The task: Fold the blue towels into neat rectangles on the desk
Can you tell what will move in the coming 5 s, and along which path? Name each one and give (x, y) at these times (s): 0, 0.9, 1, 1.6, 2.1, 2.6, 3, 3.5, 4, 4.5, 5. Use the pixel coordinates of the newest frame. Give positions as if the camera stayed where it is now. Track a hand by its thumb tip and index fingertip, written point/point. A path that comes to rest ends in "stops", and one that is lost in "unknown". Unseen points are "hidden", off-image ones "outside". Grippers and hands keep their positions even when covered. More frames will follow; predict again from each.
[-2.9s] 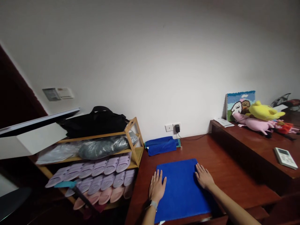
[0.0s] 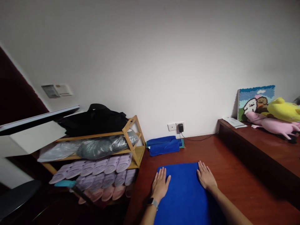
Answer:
left hand: (171, 176)/(166, 168) (166, 176)/(163, 168) (166, 176)/(163, 168) (194, 188)/(190, 176) (166, 196)/(159, 185) (174, 192)/(170, 180) (198, 201)/(192, 187) (167, 213)/(160, 196) (171, 210)/(164, 194) (200, 213)/(196, 194) (165, 217)/(160, 200)
right hand: (198, 170)/(199, 163) (200, 179)/(201, 170) (200, 179)/(201, 170) (201, 180)/(201, 170) (202, 182)/(203, 172) (204, 194)/(204, 182) (205, 195)/(204, 182) (206, 197)/(206, 184) (210, 211)/(209, 195) (210, 211)/(208, 196) (210, 206)/(209, 192)

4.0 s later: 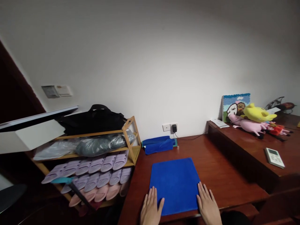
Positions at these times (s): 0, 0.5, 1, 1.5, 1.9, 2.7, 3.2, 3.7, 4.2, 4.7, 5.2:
left hand: (164, 198)/(158, 186) (189, 197)/(186, 183) (159, 205)/(154, 191) (169, 195)/(166, 182) (189, 184)/(186, 174) (160, 184)/(156, 175) (172, 176)/(169, 167) (176, 168)/(174, 161) (160, 167)/(157, 162) (147, 183)/(148, 177) (149, 184)/(150, 178)
right hand: (197, 196)/(197, 184) (197, 197)/(196, 186) (197, 192)/(197, 182) (194, 182)/(194, 173) (194, 182)/(194, 173) (188, 166)/(188, 160) (188, 165)/(189, 159) (188, 165)/(189, 159) (188, 165)/(189, 159) (189, 166)/(190, 160) (195, 186)/(196, 176)

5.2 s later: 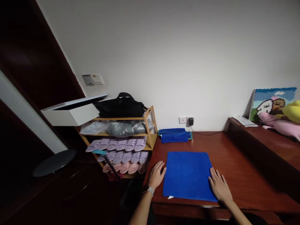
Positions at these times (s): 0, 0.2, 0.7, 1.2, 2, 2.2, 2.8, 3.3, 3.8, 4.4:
left hand: (165, 168)/(165, 163) (178, 177)/(179, 168) (164, 193)/(161, 180) (172, 197)/(171, 183) (167, 186)/(163, 175) (178, 186)/(174, 174) (175, 189)/(171, 175) (204, 181)/(201, 169) (177, 175)/(172, 166) (178, 174)/(172, 165)
right hand: (209, 179)/(210, 169) (209, 178)/(210, 169) (209, 178)/(210, 169) (213, 195)/(210, 183) (213, 195)/(210, 184) (212, 194)/(209, 183) (210, 180)/(210, 171) (210, 180)/(210, 171) (209, 181)/(210, 172) (206, 170)/(207, 163)

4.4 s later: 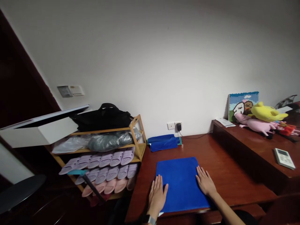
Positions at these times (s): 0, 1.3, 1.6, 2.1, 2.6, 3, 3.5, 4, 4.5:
left hand: (168, 184)/(163, 175) (161, 177)/(158, 169) (160, 175)/(158, 167) (190, 168)/(188, 161) (162, 165)/(160, 159) (154, 177)/(154, 171) (153, 185)/(155, 180) (192, 196)/(192, 183) (167, 203)/(163, 189)
right hand: (196, 175)/(197, 167) (193, 164)/(193, 158) (193, 164)/(193, 158) (193, 164)/(193, 158) (193, 164)/(193, 158) (193, 164)/(193, 158) (198, 178)/(198, 170) (201, 191)/(199, 180) (201, 191)/(200, 180)

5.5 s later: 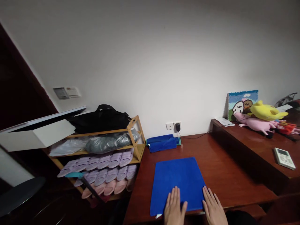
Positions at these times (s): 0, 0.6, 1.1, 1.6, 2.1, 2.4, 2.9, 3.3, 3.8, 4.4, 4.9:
left hand: (183, 203)/(179, 188) (181, 194)/(178, 180) (178, 187)/(173, 176) (163, 187)/(164, 179) (188, 176)/(184, 168) (156, 177)/(152, 172) (144, 182)/(145, 177) (181, 171)/(180, 164) (169, 165)/(164, 160) (145, 190)/(147, 185) (197, 198)/(196, 184)
right hand: (203, 202)/(200, 190) (197, 182)/(196, 173) (197, 183)/(197, 174) (194, 172)/(194, 165) (194, 174)/(194, 166) (194, 173)/(194, 166) (191, 164)/(192, 158) (191, 164)/(192, 158) (191, 164)/(191, 158) (195, 176)/(194, 169) (199, 194)/(196, 184)

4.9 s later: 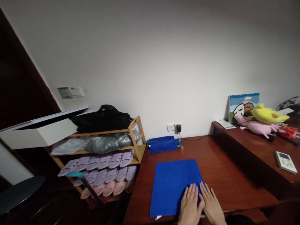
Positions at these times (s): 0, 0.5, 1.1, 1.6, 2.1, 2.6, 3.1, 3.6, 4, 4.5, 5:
left hand: (198, 201)/(196, 186) (160, 206)/(157, 193) (200, 207)/(197, 190) (162, 207)/(158, 194) (182, 196)/(180, 181) (176, 186)/(171, 176) (155, 186)/(153, 178) (190, 179)/(187, 169) (178, 179)/(174, 170) (154, 179)/(152, 173) (160, 174)/(159, 168)
right hand: (199, 197)/(196, 186) (199, 195)/(198, 184) (203, 205)/(201, 193) (202, 202)/(200, 190) (196, 182)/(197, 173) (196, 182)/(198, 173) (196, 175)/(196, 168) (195, 174)/(195, 167) (195, 173)/(195, 166) (194, 171)/(194, 165) (191, 167)/(193, 161)

